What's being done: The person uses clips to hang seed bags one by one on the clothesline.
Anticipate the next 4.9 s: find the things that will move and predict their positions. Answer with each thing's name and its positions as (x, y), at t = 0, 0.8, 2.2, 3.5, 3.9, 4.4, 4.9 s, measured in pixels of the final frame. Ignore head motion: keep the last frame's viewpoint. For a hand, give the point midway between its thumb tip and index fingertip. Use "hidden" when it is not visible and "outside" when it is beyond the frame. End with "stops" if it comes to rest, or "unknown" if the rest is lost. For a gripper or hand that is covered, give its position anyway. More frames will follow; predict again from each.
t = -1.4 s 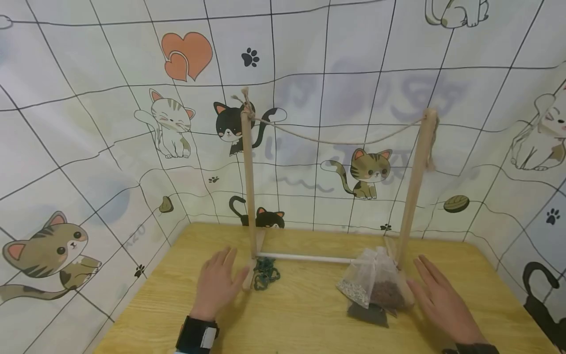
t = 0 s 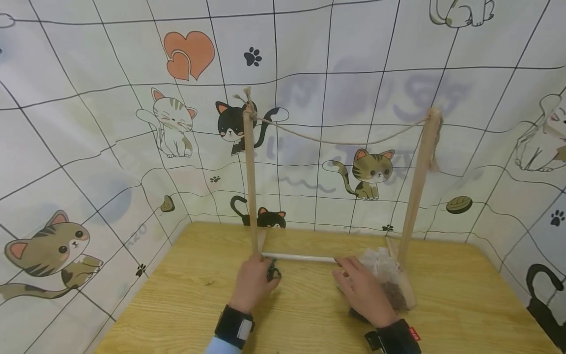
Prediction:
left hand: (279, 272) (273, 278) (305, 270) (309, 268) (307, 269) (306, 271) (300, 267)
right hand: (336, 265) (305, 284) (310, 276) (349, 257) (378, 255) (370, 264) (355, 266)

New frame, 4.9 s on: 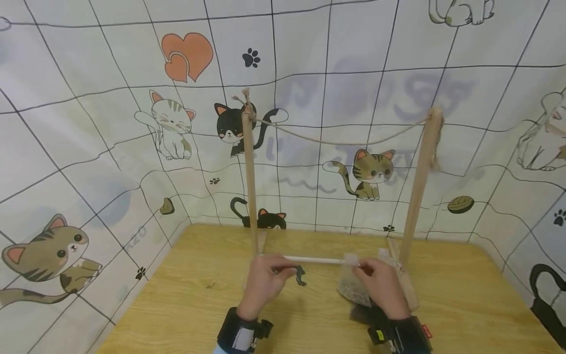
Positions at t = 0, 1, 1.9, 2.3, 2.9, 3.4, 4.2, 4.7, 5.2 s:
green plastic clip: (300, 275) (274, 180) (266, 115) (268, 120) (270, 124) (271, 128) (275, 141) stops
mesh bag of pale seeds: (353, 281) (313, 234) (283, 170) (280, 157) (273, 156) (273, 154) (277, 169) stops
left hand: (300, 269) (275, 173) (266, 97) (269, 102) (271, 107) (271, 112) (276, 125) (259, 144) (257, 196)
right hand: (357, 268) (323, 218) (293, 148) (288, 133) (282, 132) (283, 132) (290, 150) (324, 170) (357, 203)

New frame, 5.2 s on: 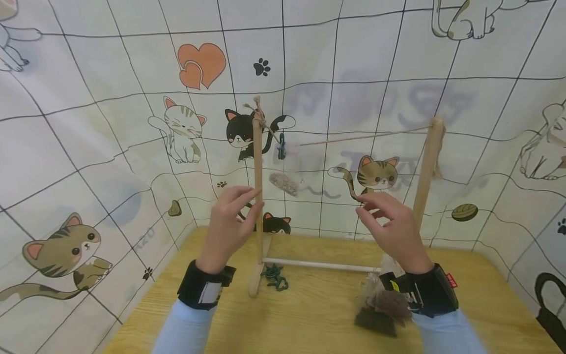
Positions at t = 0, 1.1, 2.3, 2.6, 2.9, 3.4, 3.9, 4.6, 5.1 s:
green plastic clip: hidden hidden hidden hidden hidden hidden (304, 280) (317, 270) (317, 272)
left hand: (265, 198) (274, 253) (279, 272) (276, 273) (273, 276) (278, 274) (302, 276) (309, 268) (316, 269)
right hand: (362, 206) (352, 264) (307, 287) (306, 287) (307, 288) (311, 283) (316, 280) (328, 276) (326, 279)

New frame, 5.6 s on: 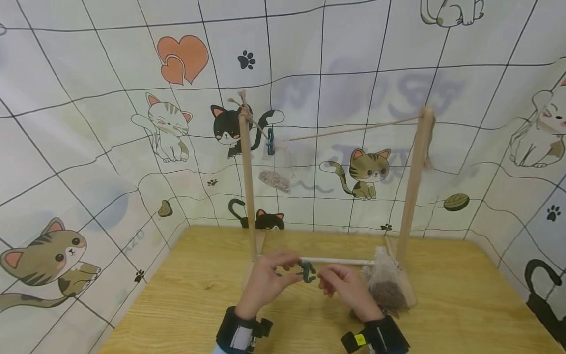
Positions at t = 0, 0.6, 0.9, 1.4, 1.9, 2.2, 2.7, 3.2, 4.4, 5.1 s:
green plastic clip: (308, 270) (304, 274) (304, 277) (303, 277) (301, 257) (300, 225) (298, 174) (300, 141) (310, 144) (308, 154)
mesh bag of brown seeds: (386, 286) (386, 286) (381, 285) (383, 285) (370, 278) (355, 259) (336, 229) (324, 199) (313, 170) (310, 181)
left hand: (307, 268) (304, 271) (304, 271) (303, 271) (301, 252) (299, 220) (297, 166) (300, 132) (313, 130) (312, 144)
right hand: (324, 273) (391, 257) (394, 262) (389, 268) (375, 261) (363, 245) (346, 212) (335, 180) (320, 145) (321, 160)

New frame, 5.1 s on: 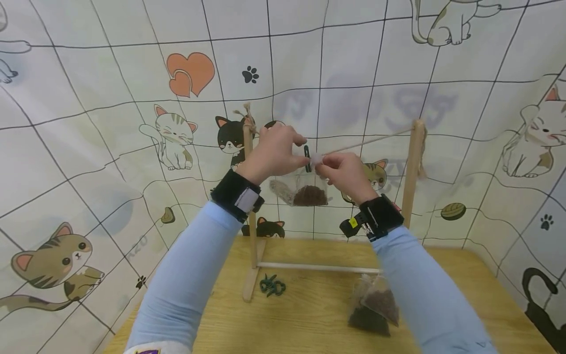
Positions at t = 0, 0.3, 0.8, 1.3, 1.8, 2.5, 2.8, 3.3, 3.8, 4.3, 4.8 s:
green plastic clip: hidden hidden hidden hidden hidden hidden hidden hidden hidden (276, 269) (299, 269)
left hand: (312, 150) (306, 150) (278, 178) (267, 208) (266, 239) (273, 262) (276, 269) (275, 282) (275, 285) (285, 272) (307, 268)
right hand: (320, 166) (331, 169) (372, 186) (379, 223) (363, 251) (325, 270) (311, 276) (306, 280) (306, 280) (308, 279) (312, 272)

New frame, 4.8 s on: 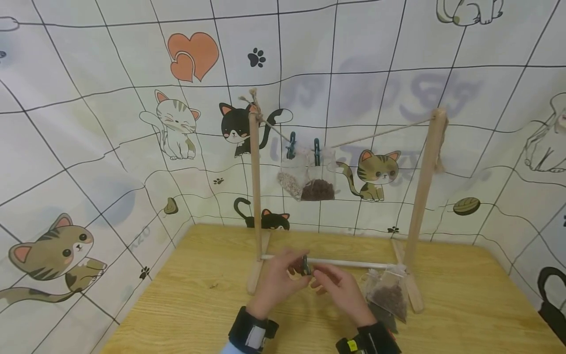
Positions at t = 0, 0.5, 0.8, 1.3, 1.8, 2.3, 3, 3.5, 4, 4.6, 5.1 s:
green plastic clip: (305, 265) (314, 270) (315, 266) (313, 269) (309, 272) (310, 273) (309, 274) (311, 275) (318, 271) (340, 220) (354, 171)
mesh bag of reddish-brown seeds: (389, 294) (389, 294) (389, 294) (389, 294) (389, 294) (389, 294) (389, 295) (390, 294) (389, 292) (379, 249) (372, 217)
left hand: (314, 264) (324, 271) (315, 264) (316, 269) (311, 269) (310, 269) (310, 269) (311, 269) (318, 266) (341, 213) (354, 150)
right hand: (318, 268) (319, 270) (319, 271) (319, 273) (346, 265) (395, 263) (405, 273) (404, 270) (392, 270) (384, 226) (378, 193)

